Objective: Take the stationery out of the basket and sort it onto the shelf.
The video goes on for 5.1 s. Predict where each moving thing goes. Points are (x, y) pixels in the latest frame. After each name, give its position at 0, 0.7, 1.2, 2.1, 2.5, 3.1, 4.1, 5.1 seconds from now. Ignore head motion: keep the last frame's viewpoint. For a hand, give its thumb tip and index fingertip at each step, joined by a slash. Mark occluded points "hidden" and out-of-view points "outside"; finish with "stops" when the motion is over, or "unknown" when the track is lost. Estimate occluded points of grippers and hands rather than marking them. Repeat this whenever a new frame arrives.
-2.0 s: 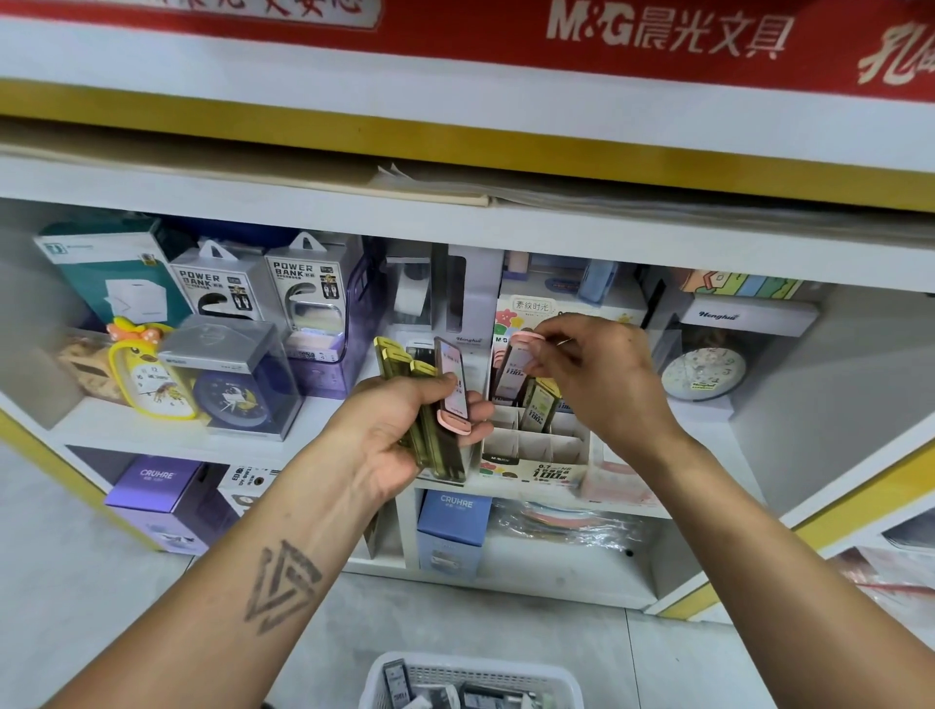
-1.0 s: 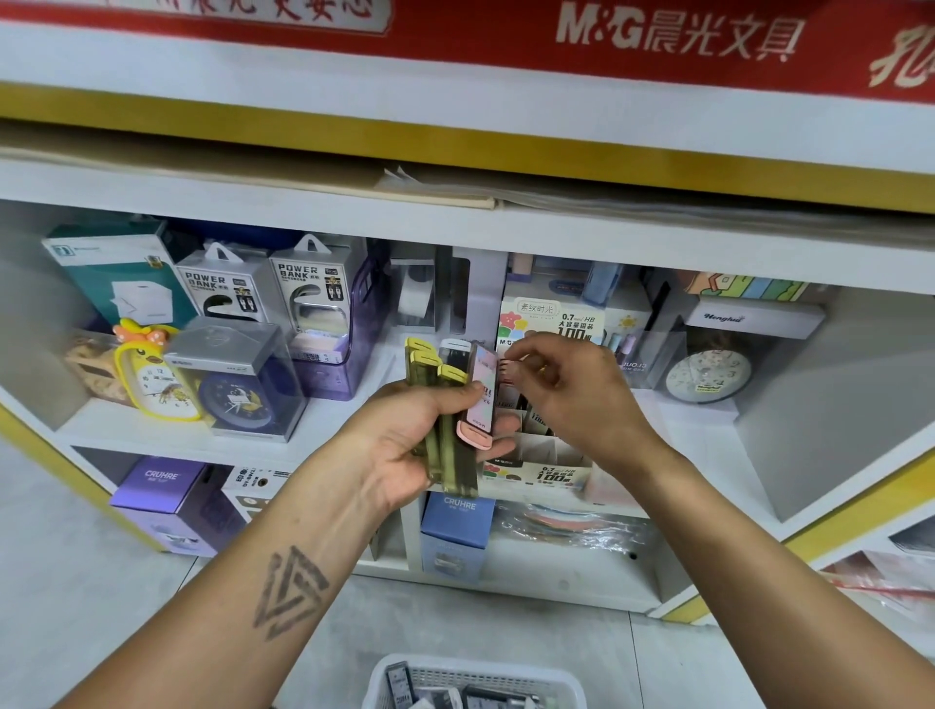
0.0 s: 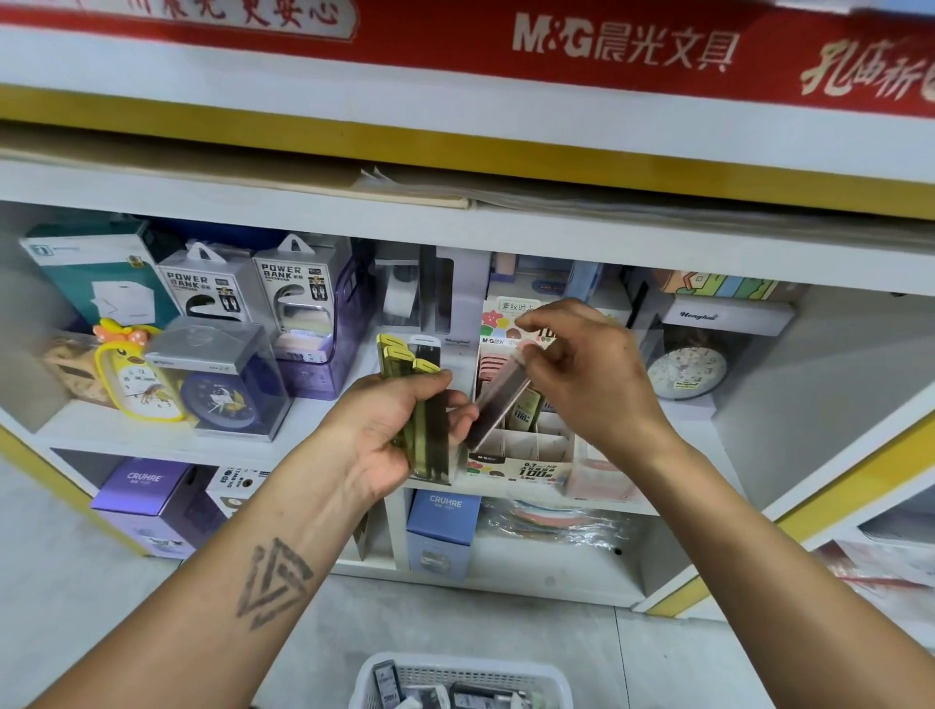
white-capped pencil lead case: (427, 355) (429, 360) (463, 370) (570, 384) (565, 384) hidden hidden hidden
yellow-capped pencil lead case: (431, 427) (432, 432) (442, 437) (484, 437) (493, 442) (509, 441) (548, 380) (527, 402)
yellow-capped pencil lead case: hidden hidden hidden hidden (471, 431) (477, 427) (449, 419) (459, 429)
yellow-capped pencil lead case: (405, 405) (405, 409) (421, 413) (468, 418) (460, 416) (462, 409) (428, 407) (439, 415)
left hand: (455, 382)/(453, 390) (458, 392)/(455, 395) (475, 400)/(489, 407) (505, 403)/(514, 410) (506, 413)/(514, 424) (520, 416)/(523, 409) (482, 394)/(479, 393) (464, 407)/(480, 414)
right hand: (529, 346)/(517, 330) (499, 375)/(492, 373) (501, 359)/(485, 342) (590, 358)/(582, 349) (579, 356)/(578, 346) (523, 388)/(518, 380) (562, 357)/(560, 351) (524, 378)/(532, 378)

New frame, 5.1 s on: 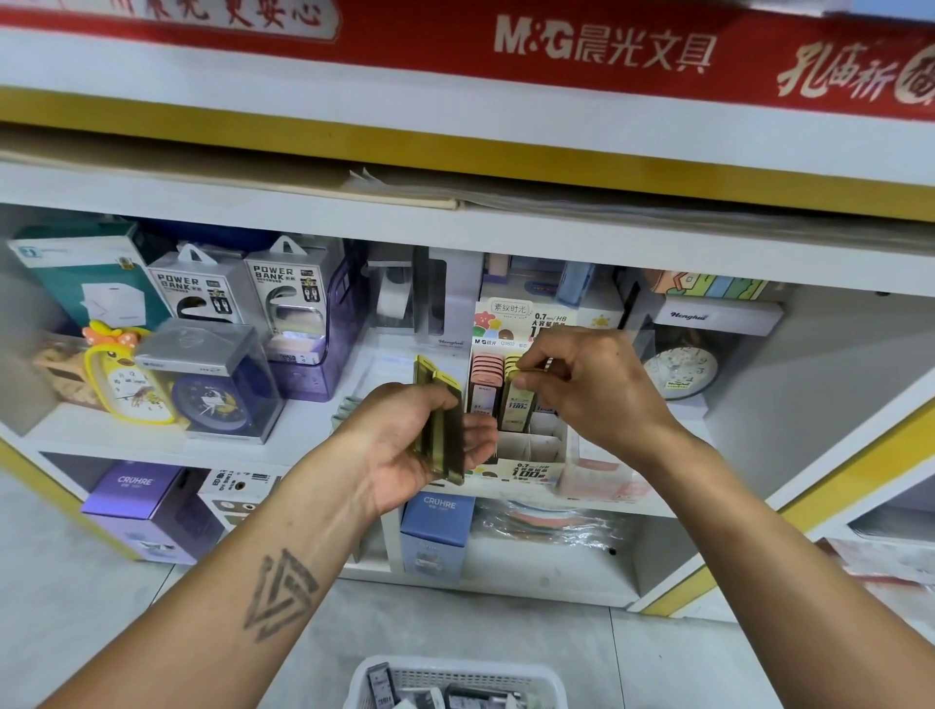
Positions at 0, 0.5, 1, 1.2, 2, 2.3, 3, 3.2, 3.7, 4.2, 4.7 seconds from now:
yellow-capped pencil lead case: (451, 430) (470, 427) (519, 425) (526, 392) (515, 405) hidden hidden hidden hidden hidden hidden
yellow-capped pencil lead case: (431, 415) (441, 407) (443, 407) (433, 405) (456, 415) (477, 412) (517, 395) (524, 394) (519, 407) stops
left hand: (456, 407)/(472, 414) (482, 414)/(481, 407) (480, 403)/(486, 402) (470, 400)/(467, 400) (464, 397)/(491, 404) (497, 418)/(499, 396) (485, 433)/(486, 406) (484, 464)/(495, 432) (471, 487)/(493, 437) (462, 488)/(487, 461) outside
right hand: (515, 378)/(523, 378) (539, 377)/(508, 367) (532, 377)/(528, 371) (543, 373)/(547, 359) (535, 375)/(523, 377) (527, 371)/(504, 357) (549, 365)/(537, 344) (543, 369)/(529, 355) (533, 388)/(517, 380) (558, 401)/(529, 396) outside

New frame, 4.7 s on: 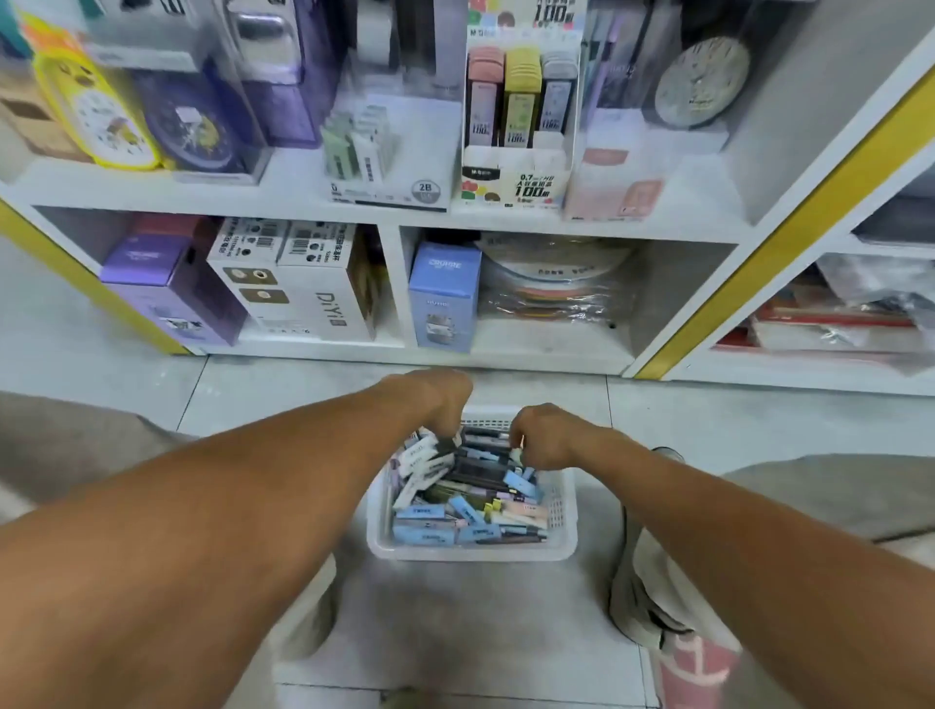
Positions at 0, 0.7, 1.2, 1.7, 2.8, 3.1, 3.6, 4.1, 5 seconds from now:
yellow-capped pencil lead case: hidden hidden hidden hidden (453, 487) (465, 482) (497, 397) (517, 255) (536, 105)
yellow-capped pencil lead case: hidden hidden hidden hidden (445, 484) (456, 479) (487, 390) (502, 246) (465, 114)
grey mechanical pencil: hidden hidden hidden hidden (457, 460) (462, 454) (482, 365) (486, 214) (441, 113)
left hand: (443, 426)/(440, 416) (459, 527)/(469, 464) (471, 524)/(476, 478) (459, 528)/(465, 493) (479, 492)/(476, 448) (493, 483)/(488, 452) (528, 393)/(525, 365) (574, 194)/(562, 204) (500, 57)/(502, 90)
right hand: (532, 452)/(527, 450) (508, 531)/(518, 488) (507, 518)/(509, 496) (480, 509)/(496, 489) (523, 493)/(516, 472) (520, 495)/(510, 471) (531, 403)/(516, 398) (547, 190)/(539, 197) (566, 68)/(551, 68)

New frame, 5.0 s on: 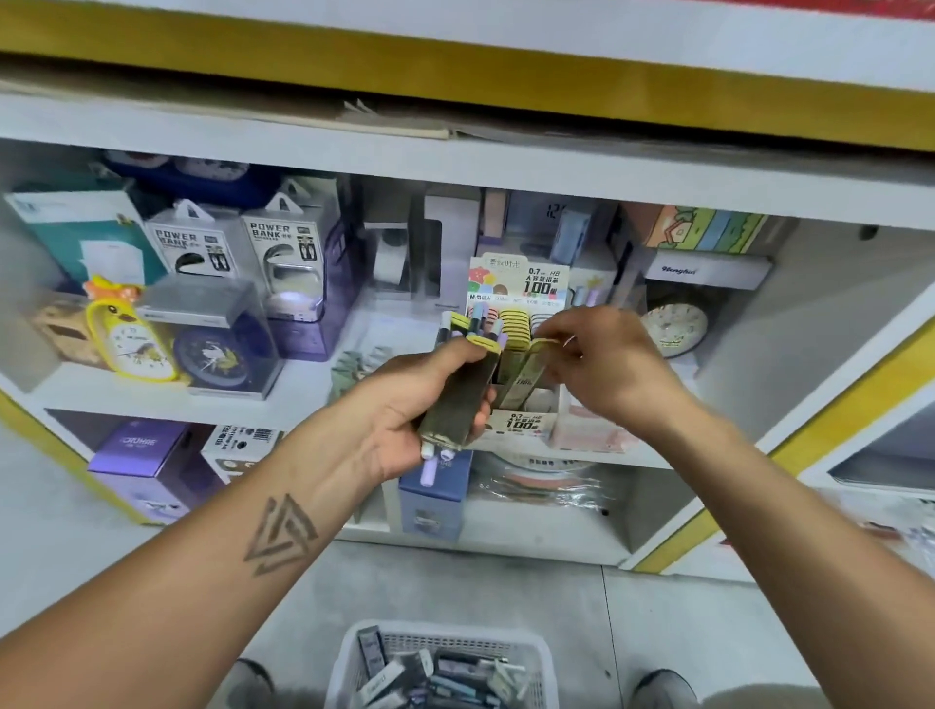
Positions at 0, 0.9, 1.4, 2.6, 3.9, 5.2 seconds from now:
yellow-capped pencil lead case: (460, 393) (485, 395) (519, 366) hidden hidden hidden
yellow-capped pencil lead case: (456, 333) (442, 331) (417, 334) (488, 362) (478, 339) (497, 332)
blue mechanical pencil: hidden (461, 328) (433, 327) (505, 363) (632, 315) (599, 302)
purple mechanical pencil: hidden (476, 356) (444, 382) (497, 431) (494, 383) (512, 389)
purple mechanical pencil: hidden hidden hidden (525, 370) (516, 325) (531, 319)
purple mechanical pencil: hidden (438, 404) (415, 400) (458, 445) (464, 417) (494, 410)
grey mechanical pencil: (438, 392) (427, 390) (405, 389) (468, 382) (449, 383) (477, 376)
left hand: (493, 355)/(494, 372) (486, 347)/(489, 357) (462, 348)/(462, 367) (538, 410)/(529, 415) (526, 358)/(530, 367) (544, 352)/(545, 367)
right hand: (550, 349)/(537, 347) (521, 352)/(512, 338) (533, 344)/(544, 336) (510, 327)/(510, 327) (658, 278)/(663, 273) (553, 342)/(547, 350)

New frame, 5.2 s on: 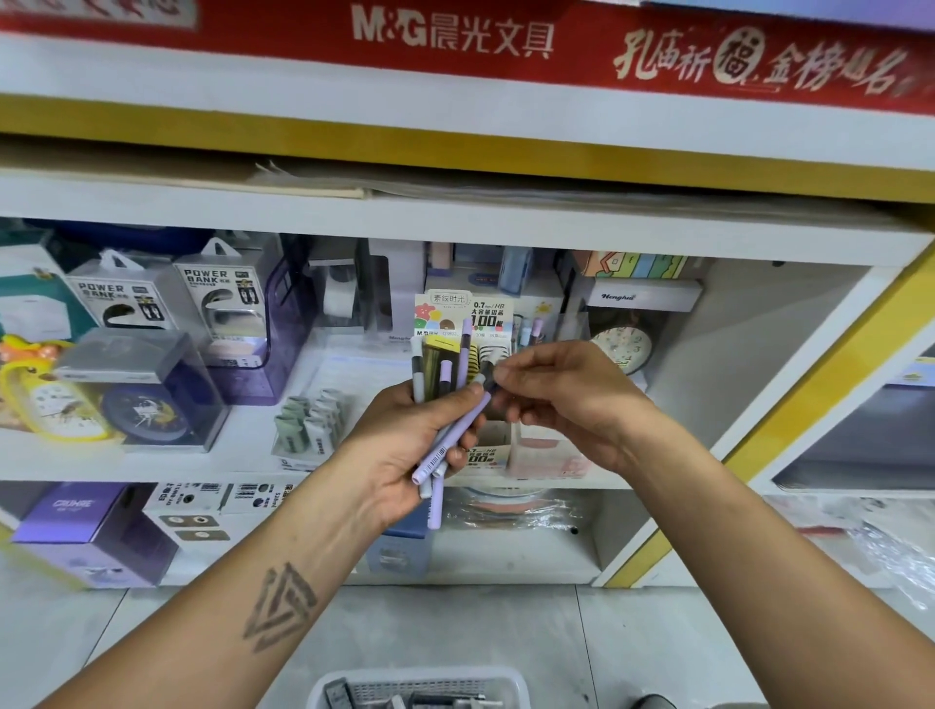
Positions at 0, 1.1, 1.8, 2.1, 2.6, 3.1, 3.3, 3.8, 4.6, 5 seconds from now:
yellow-capped pencil lead case: (438, 373) (456, 376) (487, 388) (465, 380) (460, 377) (465, 373) (472, 373) (477, 382) (474, 383) (488, 383)
purple mechanical pencil: (451, 434) (537, 362) (538, 353) stops
purple mechanical pencil: (463, 365) (479, 367) (545, 369) (579, 350) (543, 369) stops
grey mechanical pencil: hidden (471, 422) (491, 444) (478, 427) (476, 423) (484, 420) (489, 427) (568, 357) (552, 353) hidden
grey mechanical pencil: hidden (462, 422) (482, 440) (466, 426) (463, 426) (469, 425) (474, 431) (483, 425) (485, 426) (502, 421)
purple mechanical pencil: (440, 453) (447, 453) (460, 468) (445, 456) (443, 454) (446, 453) (454, 455) (454, 458) (451, 461) (465, 461)
grey mechanical pencil: (421, 420) (432, 423) (449, 434) (434, 426) (430, 423) (433, 423) (441, 424) (443, 427) (440, 429) (452, 428)
left hand: (486, 391)/(489, 405) (495, 400)/(496, 403) (519, 422)/(527, 429) (496, 411)/(504, 416) (493, 408)/(499, 413) (503, 404)/(506, 414) (503, 401)/(514, 411) (492, 415)/(505, 420) (502, 420)/(508, 421) (515, 418)/(525, 418)
right hand: (496, 378)/(491, 386) (561, 344)/(548, 344) (590, 327)/(586, 321) (606, 320)/(609, 311) (562, 336)/(565, 337) (535, 339)/(530, 342) (524, 355)/(525, 354) (603, 324)/(599, 321) (582, 353)/(556, 319) (526, 363)/(525, 378)

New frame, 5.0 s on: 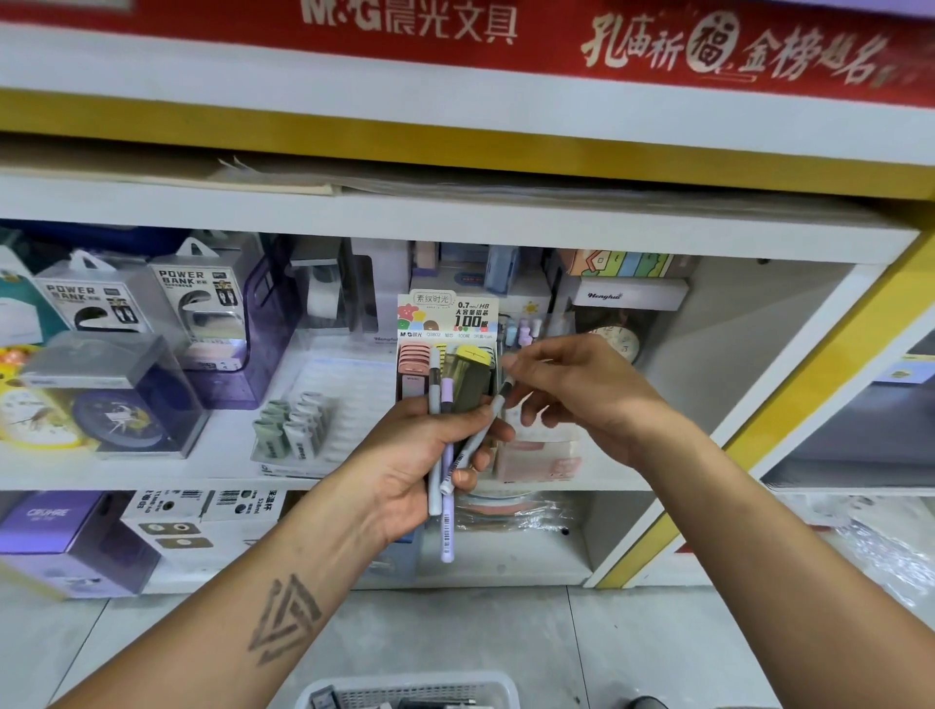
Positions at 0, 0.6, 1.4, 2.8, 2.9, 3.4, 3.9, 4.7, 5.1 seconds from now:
yellow-capped pencil lead case: (470, 384) (468, 396) (474, 408) (451, 388) hidden hidden hidden hidden hidden
white-capped pencil lead case: hidden hidden hidden (422, 412) (441, 414) (487, 395) (506, 355) hidden hidden
grey mechanical pencil: (485, 424) (549, 357) hidden hidden hidden hidden hidden hidden hidden
purple mechanical pencil: (447, 465) (448, 468) (448, 470) (391, 479) (404, 480) (422, 483) (410, 478) (450, 453) (508, 420)
grey mechanical pencil: (434, 431) (435, 437) (436, 436) (381, 440) (394, 440) (425, 443) (412, 445) (439, 446) (468, 447)
left hand: (497, 420)/(508, 420) (492, 418)/(498, 421) (490, 414)/(502, 417) (425, 403)/(444, 410) (446, 404)/(465, 414) (472, 401)/(495, 419) (444, 428)/(444, 427) (474, 427)/(491, 427) (499, 427)/(518, 430)
right hand: (510, 364)/(509, 379) (575, 329)/(571, 318) (499, 349)/(514, 348) (473, 363)/(457, 352) (480, 375)/(457, 343) (527, 361)/(514, 345) (524, 334)/(525, 320) (489, 360)/(481, 354) (548, 351)/(542, 346)

